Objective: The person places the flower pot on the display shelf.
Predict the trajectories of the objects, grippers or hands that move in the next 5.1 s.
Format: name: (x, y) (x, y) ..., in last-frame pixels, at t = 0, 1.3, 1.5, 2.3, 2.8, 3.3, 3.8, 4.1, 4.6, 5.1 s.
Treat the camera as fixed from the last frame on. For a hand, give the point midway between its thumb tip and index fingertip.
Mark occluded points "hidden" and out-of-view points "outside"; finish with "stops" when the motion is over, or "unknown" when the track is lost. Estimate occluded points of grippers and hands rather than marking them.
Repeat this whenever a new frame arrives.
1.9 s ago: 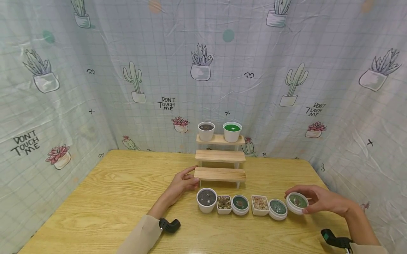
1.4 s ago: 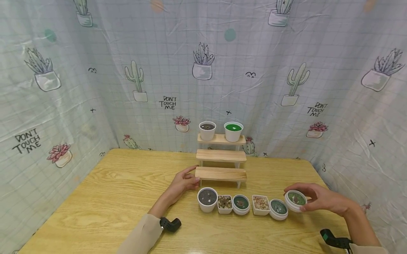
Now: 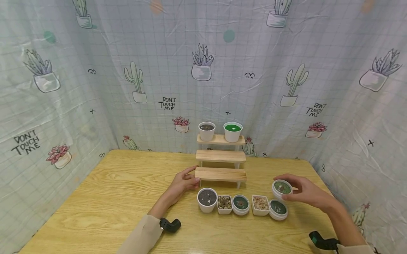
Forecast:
round white pot with green filling: (282, 189) (275, 178) (273, 177) (254, 164) (243, 159) (236, 155) (230, 154) (226, 152) (219, 151) (212, 150)
right hand: (277, 188) (270, 176) (268, 175) (250, 163) (238, 158) (232, 154) (228, 153) (224, 151) (217, 150) (210, 150)

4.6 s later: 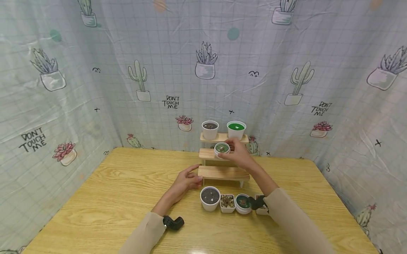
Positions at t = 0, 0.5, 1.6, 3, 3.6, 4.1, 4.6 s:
round white pot with green filling: (222, 150) (215, 149) (209, 149) hidden (208, 149) stops
right hand: (220, 149) (213, 148) (208, 148) unknown

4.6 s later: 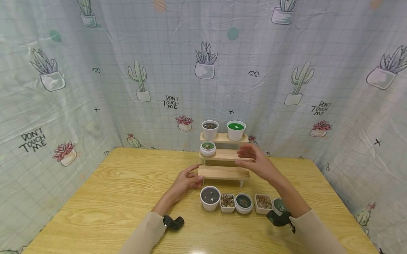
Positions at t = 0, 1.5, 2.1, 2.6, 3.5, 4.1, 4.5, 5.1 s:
round white pot with teal filling: (280, 206) (280, 206) (280, 206) (282, 207) (283, 205) (282, 197) (279, 194) (274, 189)
right hand: (237, 155) (277, 196) (278, 204) (280, 207) (281, 204) (281, 195) (277, 193) (273, 188)

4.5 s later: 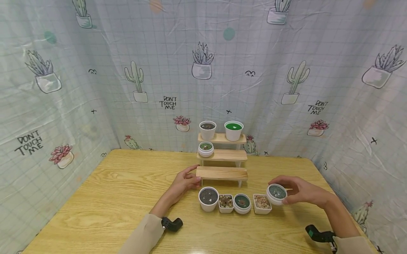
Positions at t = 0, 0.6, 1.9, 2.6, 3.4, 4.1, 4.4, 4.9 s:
round white pot with teal filling: (277, 194) (272, 189) (265, 178) (255, 169) (243, 159) (234, 154) (231, 151) (227, 149)
right hand: (275, 192) (271, 187) (262, 177) (253, 168) (240, 158) (231, 152) (230, 149) (226, 148)

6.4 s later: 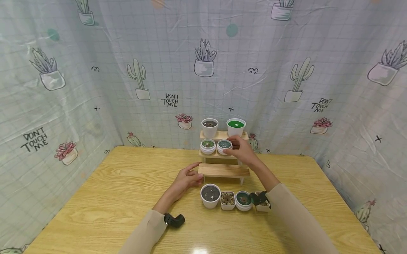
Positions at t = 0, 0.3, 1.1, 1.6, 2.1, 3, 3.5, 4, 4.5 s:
right hand: (224, 145) (224, 145) (231, 147) (244, 158) (252, 171) (256, 186) (256, 192) (257, 197) (259, 201)

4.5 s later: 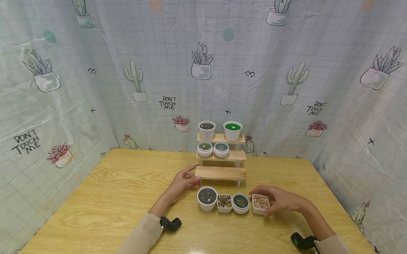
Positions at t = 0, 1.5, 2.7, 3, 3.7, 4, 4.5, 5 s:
square white pot with pinkish pebbles: (260, 204) (261, 204) (263, 199) (263, 197) (264, 194) (263, 190) (260, 184) (257, 173)
right hand: (256, 204) (256, 205) (257, 199) (257, 197) (258, 193) (259, 190) (256, 184) (252, 173)

